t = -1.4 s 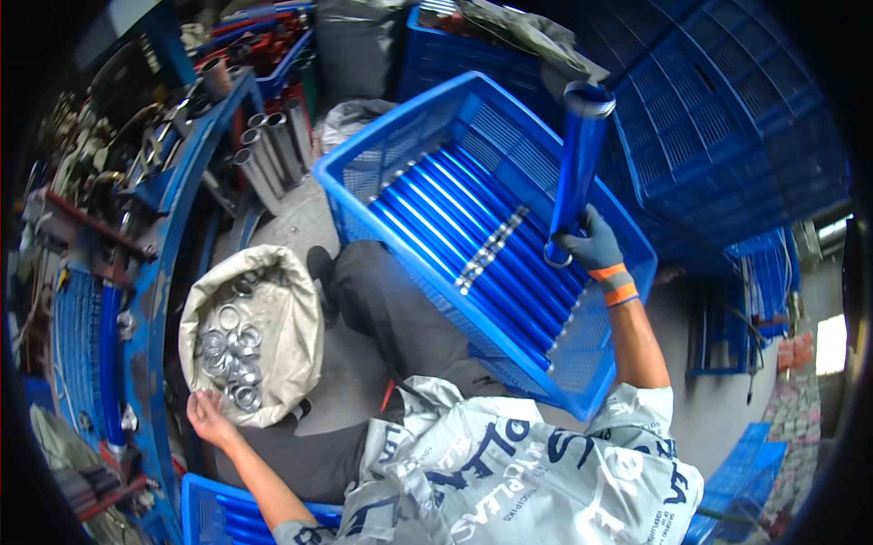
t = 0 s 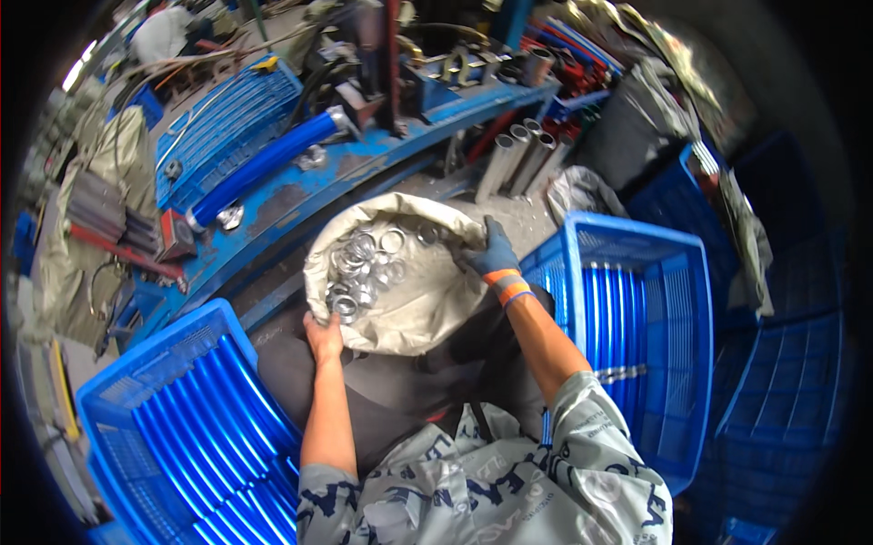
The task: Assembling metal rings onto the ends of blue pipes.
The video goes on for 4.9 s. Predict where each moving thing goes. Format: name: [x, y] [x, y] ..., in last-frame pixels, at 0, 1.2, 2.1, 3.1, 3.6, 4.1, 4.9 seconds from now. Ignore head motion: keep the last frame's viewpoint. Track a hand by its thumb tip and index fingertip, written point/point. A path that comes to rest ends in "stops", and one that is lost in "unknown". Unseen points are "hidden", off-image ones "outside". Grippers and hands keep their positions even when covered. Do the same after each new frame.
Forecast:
blue pipe: hidden hidden [320, 510] [318, 406] [323, 408] [234, 365] [293, 392]
bunch of metal rings: hidden hidden hidden [450, 358] [459, 363] [429, 300] [455, 352]
left hand: [338, 312]/[310, 310] [299, 364]/[271, 350] [341, 516]/[304, 519] [300, 449]/[278, 409] [304, 450]/[286, 408] [291, 421]/[258, 389] [265, 414]/[268, 380]
right hand: [466, 249]/[489, 220] [424, 286]/[423, 258] [435, 269]/[436, 257] [416, 375]/[393, 305] [431, 376]/[396, 309] [423, 298]/[414, 294] [424, 352]/[403, 296]

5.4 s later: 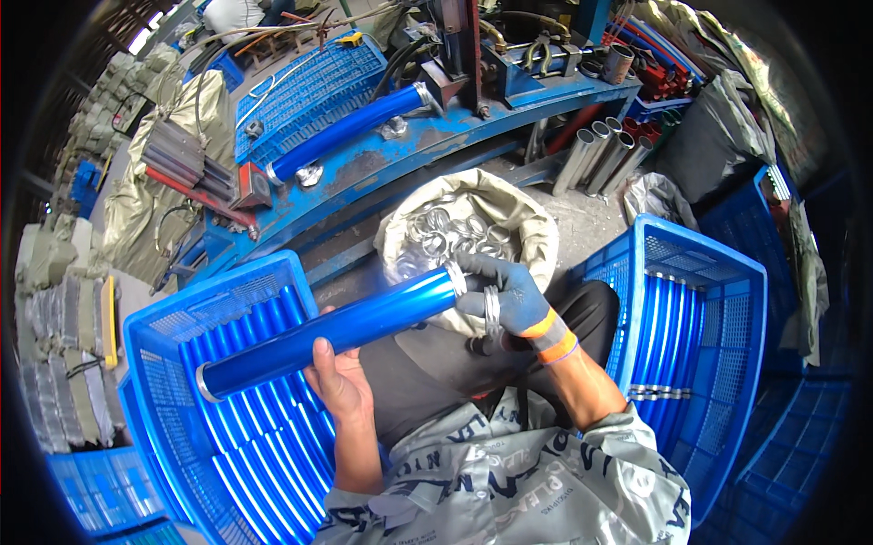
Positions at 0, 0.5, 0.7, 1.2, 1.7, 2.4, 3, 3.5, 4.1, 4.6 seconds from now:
blue pipe: [346, 129] [346, 129] [346, 129] [331, 139] [419, 5] [577, 136] [733, 297] [622, 453] hidden hidden
blue pipe: [331, 334] [327, 301] [328, 280] [274, 277] [315, 217] [340, 130] stops
bunch of metal rings: [491, 311] [459, 271] [480, 238] hidden hidden hidden hidden hidden hidden hidden
left hand: [318, 343]/[314, 317] [306, 310]/[315, 288] [293, 296]/[310, 276] [247, 301]/[264, 281] [300, 230]/[309, 219] [331, 145]/[341, 152] [323, 247]/[322, 242] [355, 241]/[349, 234] [268, 313]/[257, 307] [346, 481]/[318, 480]
right hand: [458, 306]/[452, 263] [430, 275]/[426, 239] [468, 244]/[463, 229] [359, 139]/[347, 116] [408, 69]/[416, 24] [548, 198]/[538, 182] [690, 373]/[714, 345] [607, 492]/[618, 487] [657, 341]/[667, 326] [477, 270]/[481, 264]

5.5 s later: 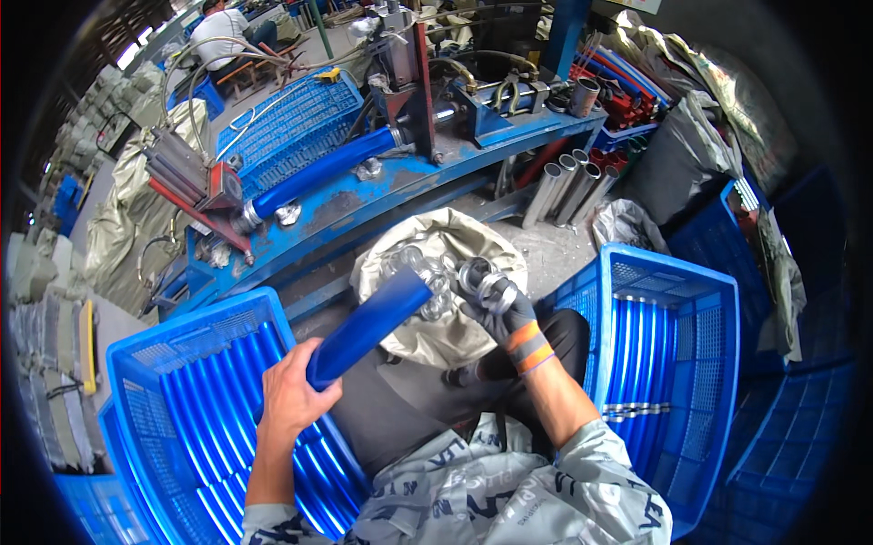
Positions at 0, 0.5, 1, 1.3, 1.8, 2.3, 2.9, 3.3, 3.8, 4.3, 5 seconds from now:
blue pipe: [323, 169] [323, 169] [323, 169] [323, 169] [323, 169] [323, 169] [323, 169] [323, 169] [276, 101] [657, 210] [681, 398]
blue pipe: [357, 337] [359, 356] [359, 365] [361, 356] [305, 369] [319, 359] [322, 321] [262, 339] [271, 314] [314, 176] [323, 168]
bunch of metal rings: [488, 285] [493, 312] [490, 325] [493, 324] [506, 318] [496, 345] [465, 291] hidden hidden hidden hidden
left hand: [337, 378]/[320, 342] [332, 393]/[324, 346] [330, 402]/[326, 354] [333, 393]/[325, 347] [278, 383]/[282, 340] [293, 376]/[298, 339] [286, 335]/[302, 311] [234, 361]/[249, 339] [250, 329]/[263, 315] [304, 166]/[314, 175] [291, 165]/[306, 172]
right hand: [500, 280]/[474, 267] [475, 320]/[468, 274] [467, 338]/[460, 294] [475, 328]/[461, 289] [510, 312]/[468, 283] [461, 350]/[445, 286] [472, 291]/[473, 283] [338, 194]/[333, 173] [338, 142]/[335, 100] [598, 276]/[613, 242] [662, 424]/[681, 415]

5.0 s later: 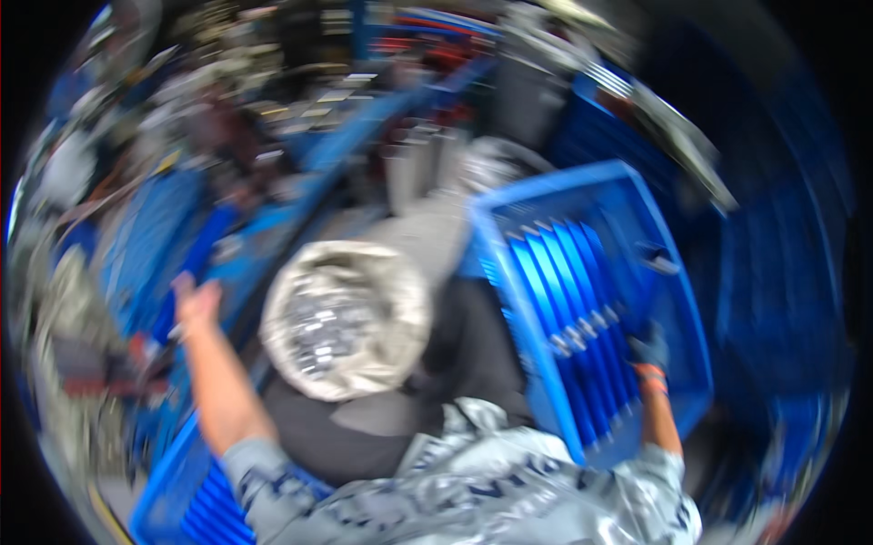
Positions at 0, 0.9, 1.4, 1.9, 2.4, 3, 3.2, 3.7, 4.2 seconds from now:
blue pipe: hidden hidden [339, 529] [315, 430] [318, 440] [251, 468] [284, 453] [300, 435] [294, 442]
metal ring: hidden hidden hidden [364, 353] [362, 380] [152, 469] [212, 520] [241, 515] [236, 522]
left hand: [190, 273]/[205, 271] [381, 530]/[376, 531] [347, 532]/[332, 527] [323, 443]/[302, 413] [331, 451]/[311, 417] [248, 474]/[231, 454] [241, 492]/[245, 465] [264, 477]/[267, 453] [268, 476]/[269, 454]
right hand: [633, 343]/[648, 325] [629, 328]/[634, 316] [368, 342]/[373, 333] [386, 347]/[379, 350] [386, 389]/[359, 352] [364, 330]/[359, 317] [374, 323]/[373, 315] [361, 361]/[342, 344] [356, 377]/[340, 353]

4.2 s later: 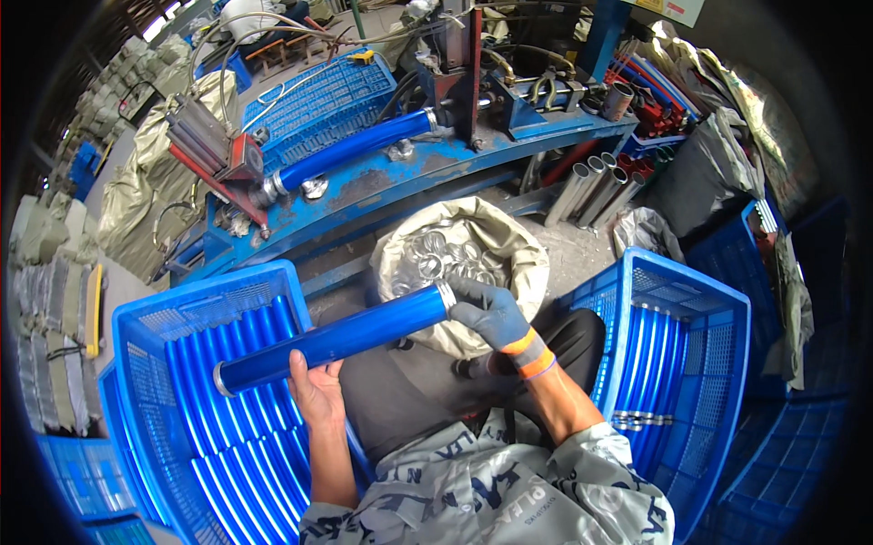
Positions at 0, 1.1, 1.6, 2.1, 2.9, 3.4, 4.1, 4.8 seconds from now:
blue pipe: [355, 147] [324, 106] [660, 180] [740, 333] [639, 469] hidden hidden hidden
blue pipe: [334, 341] [296, 300] [343, 144] [352, 148] stops
blue pipe: hidden hidden hidden hidden hidden hidden [282, 357] [360, 345]
metal ring: [221, 379] [207, 341] [265, 169] [275, 182] stops
metal ring: [445, 296] [363, 235] [421, 100] [428, 118] stops
left hand: [293, 354]/[306, 335] [271, 317]/[281, 305] [336, 137]/[337, 147] [339, 150]/[344, 175] [324, 391]/[311, 402] [348, 478]/[333, 480] [303, 397]/[282, 377] [359, 368]/[358, 326]
right hand: [451, 312]/[444, 282] [347, 105]/[334, 69] [598, 247]/[618, 199] [698, 369]/[722, 356] [629, 497]/[647, 500] [657, 323]/[666, 312] [478, 285]/[486, 284] [474, 327]/[467, 272]

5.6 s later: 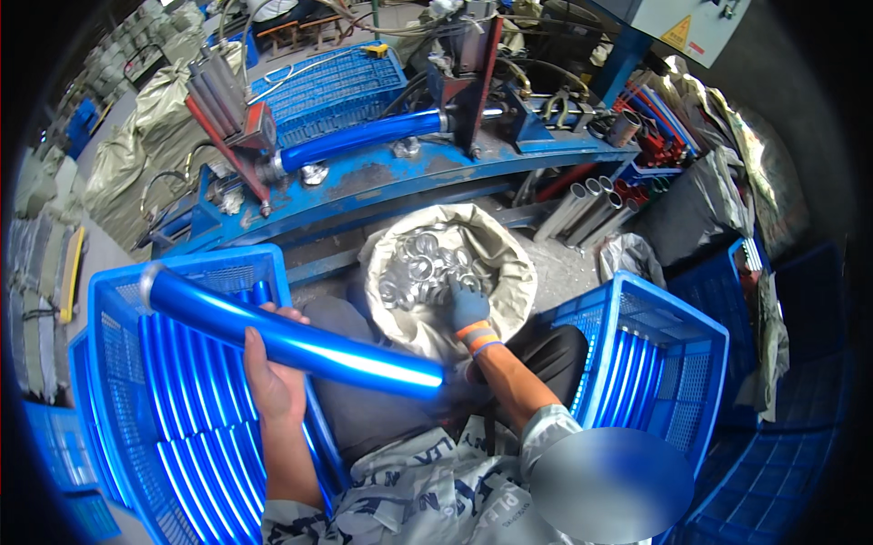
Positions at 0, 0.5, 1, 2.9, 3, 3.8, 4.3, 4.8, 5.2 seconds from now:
blue pipe: [360, 136] [360, 136] [360, 136] [359, 35] [390, 17] [735, 381] [628, 491] [622, 482] [620, 484]
blue pipe: [289, 341] [332, 334] [318, 337] [344, 185] [350, 167] [379, 144] stops
metal ring: [278, 162] [278, 162] [278, 162] outside outside [791, 340] [652, 456] [637, 444] [634, 448]
metal ring: [443, 121] [443, 121] [443, 121] hidden hidden [666, 413] hidden hidden hidden
metal ring: [149, 285] [214, 356] [190, 366] [232, 210] [242, 189] [293, 158] hidden hidden hidden
metal ring: hidden [459, 296] [438, 306] [459, 165] [465, 146] [464, 124] hidden hidden hidden
left hand: [250, 333]/[272, 308] [287, 341]/[305, 321] [286, 346]/[289, 323] [330, 185]/[331, 181] [339, 166]/[339, 165] [379, 206]/[375, 205] [357, 276]/[349, 262] [364, 307]/[356, 295] [360, 308]/[354, 297]
right hand: [437, 310]/[451, 274] [473, 310]/[465, 295] [443, 327]/[442, 284] [430, 86]/[431, 32] [454, 90]/[463, 35] [684, 402]/[703, 393] [610, 517]/[631, 516] [607, 513]/[626, 509] [603, 518]/[623, 510]

